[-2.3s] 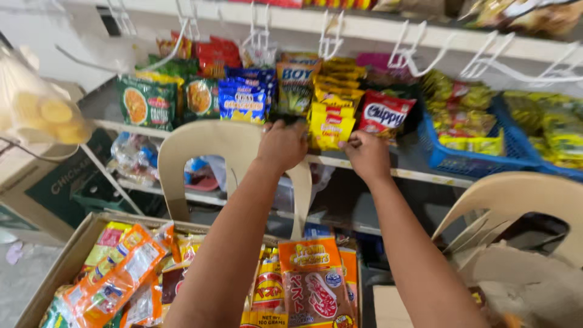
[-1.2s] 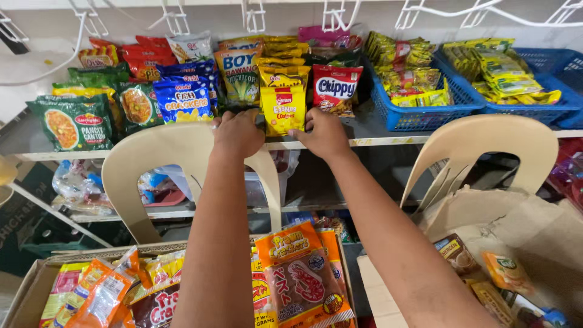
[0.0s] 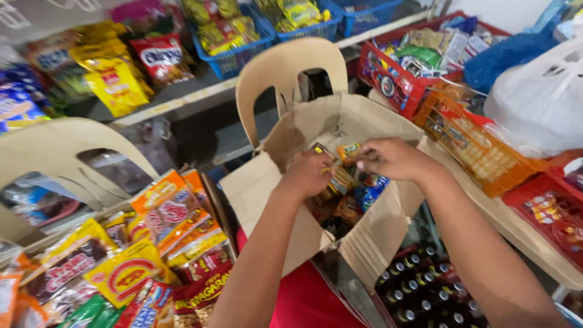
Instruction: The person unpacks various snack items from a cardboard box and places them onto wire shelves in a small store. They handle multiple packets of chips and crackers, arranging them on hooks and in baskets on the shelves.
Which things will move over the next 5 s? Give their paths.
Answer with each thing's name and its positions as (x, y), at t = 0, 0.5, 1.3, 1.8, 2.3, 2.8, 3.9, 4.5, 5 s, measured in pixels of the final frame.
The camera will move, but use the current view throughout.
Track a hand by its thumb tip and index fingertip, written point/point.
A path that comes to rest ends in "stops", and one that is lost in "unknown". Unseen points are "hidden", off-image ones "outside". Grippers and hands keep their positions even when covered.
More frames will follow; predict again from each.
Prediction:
brown Energen sachet pack: (322, 153) (322, 153) (322, 153) (322, 153) (322, 153) (321, 154) (318, 139) (304, 129) (243, 197)
left hand: (331, 176)/(330, 168) (328, 194)/(319, 196) (330, 197)/(320, 200) (319, 209)/(317, 205) (318, 184)/(315, 180) (318, 182)/(309, 175) (313, 138)/(314, 136) (278, 119)/(290, 123) (196, 196)/(219, 186)
right hand: (361, 169)/(360, 158) (350, 170)/(328, 157) (340, 213)/(319, 202) (330, 220)/(324, 218) (327, 199)/(331, 196) (323, 147)/(321, 143) (321, 134)/(318, 131) (322, 102)/(310, 110) (266, 158)/(253, 160)

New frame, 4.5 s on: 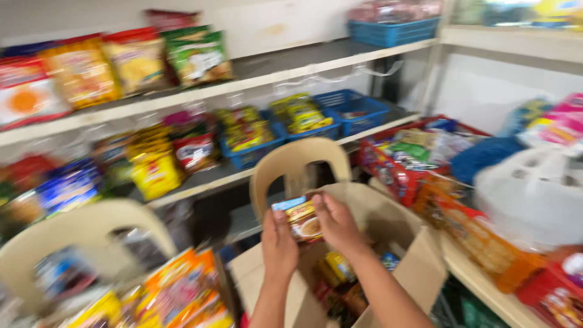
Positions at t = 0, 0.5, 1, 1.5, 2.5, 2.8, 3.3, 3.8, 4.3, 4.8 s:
brown Energen sachet pack: (302, 220) (241, 290) (241, 293) (309, 234) (357, 112) (358, 96) (352, 105) (345, 118) stops
left hand: (279, 212)/(290, 215) (203, 286)/(223, 276) (208, 287)/(225, 284) (287, 219)/(293, 220) (356, 128)/(340, 110) (367, 119)/(353, 98) (365, 144)/(355, 115) (338, 240)/(332, 237) (324, 267)/(322, 260) (326, 272)/(320, 269)
right hand: (316, 199)/(308, 203) (265, 252)/(254, 251) (268, 257)/(260, 259) (318, 218)/(317, 214) (364, 122)/(371, 117) (365, 105)/(365, 100) (359, 109)/(359, 108) (351, 198)/(351, 197) (346, 250)/(342, 247) (355, 274)/(350, 269)

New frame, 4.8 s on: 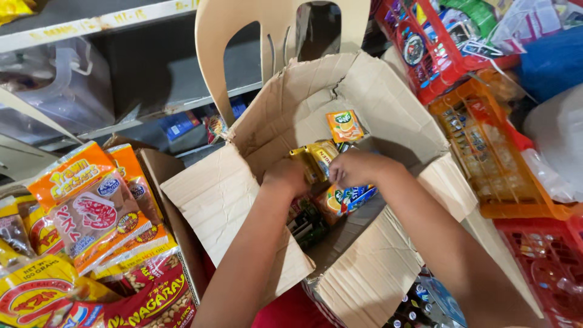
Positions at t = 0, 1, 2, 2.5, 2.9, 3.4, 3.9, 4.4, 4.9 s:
pink Sarsaya sauce sachet strip: hidden hidden (299, 189) (302, 166) (297, 144) (297, 147) (300, 137) (306, 139) (308, 141)
left hand: (305, 184)/(298, 176) (297, 211)/(294, 207) (297, 167)/(298, 165) (288, 123)/(302, 137) (294, 139)/(298, 129) (291, 141)/(285, 123) (294, 146)/(281, 124) (291, 151)/(283, 146) (288, 146)/(287, 143)
right hand: (340, 189)/(334, 182) (323, 206)/(319, 187) (312, 199)/(298, 149) (306, 171)/(304, 162) (312, 141)/(306, 141) (304, 149)/(302, 133) (309, 135)/(305, 120) (317, 129)/(309, 117) (317, 126)/(310, 112)

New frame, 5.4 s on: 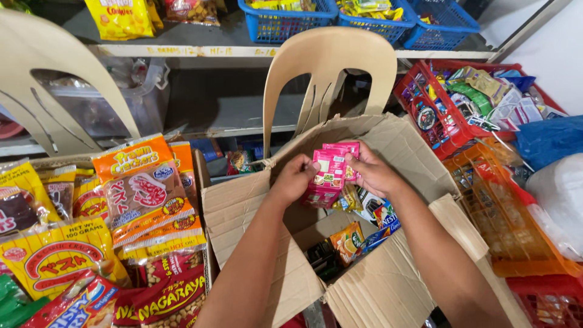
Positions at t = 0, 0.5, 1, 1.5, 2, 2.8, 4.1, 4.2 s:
pink Sarsaya sauce sachet strip: (332, 171) (332, 176) (338, 175) (334, 181) (327, 183) stops
left hand: (320, 166)/(315, 171) (327, 182)/(328, 172) (326, 192)/(339, 174) (333, 184)/(330, 183) (326, 172)/(316, 177) (327, 178)/(330, 174) (327, 180)/(328, 170) (330, 184)/(332, 173)
right hand: (347, 155)/(339, 145) (348, 157)/(340, 147) (358, 145)/(355, 134) (353, 154)/(349, 141) (340, 170)/(334, 154) (349, 155)/(341, 140) (350, 160)/(343, 164) (348, 157)/(338, 171)

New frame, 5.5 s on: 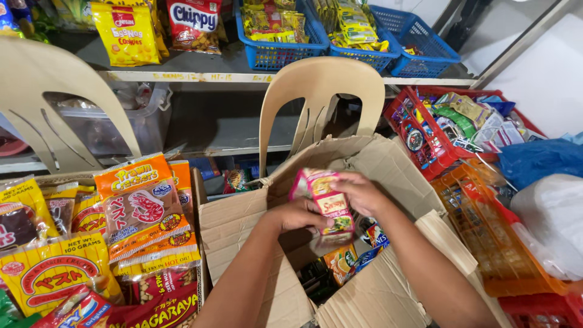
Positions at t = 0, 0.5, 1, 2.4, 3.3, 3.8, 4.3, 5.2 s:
pink Sarsaya sauce sachet strip: (328, 208) (321, 209) (325, 210) (325, 222) (326, 214) (326, 210) (331, 197) (326, 200)
left hand: (331, 222)/(335, 220) (321, 195)/(324, 191) (327, 220)/(333, 205) (322, 199)/(326, 197) (307, 189)/(311, 181) (313, 200)/(319, 189) (329, 229)/(331, 210) (310, 194)/(316, 193)
right hand: (333, 183)/(327, 180) (334, 195)/(325, 187) (344, 166)/(319, 181) (331, 183)/(327, 178) (329, 192)/(330, 191) (330, 188)/(332, 185) (341, 173)/(343, 171) (334, 191)/(329, 177)

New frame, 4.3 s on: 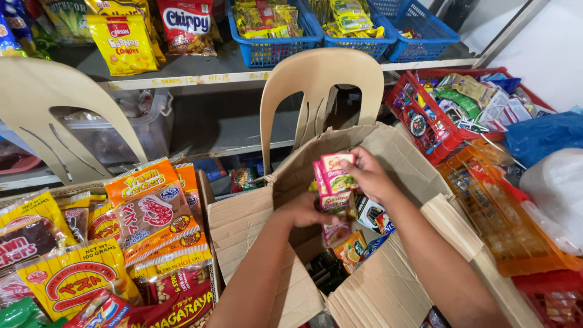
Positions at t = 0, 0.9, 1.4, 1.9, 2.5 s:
pink Sarsaya sauce sachet strip: (335, 187) (330, 190) (334, 200) (330, 193) (329, 189)
left hand: (335, 218)/(336, 199) (314, 186)/(320, 184) (329, 196)/(324, 187) (329, 196)/(325, 184) (325, 187)/(324, 180)
right hand: (343, 162)/(345, 160) (337, 180)/(331, 167) (331, 199)/(332, 178) (331, 200)/(334, 179) (334, 187)/(332, 169)

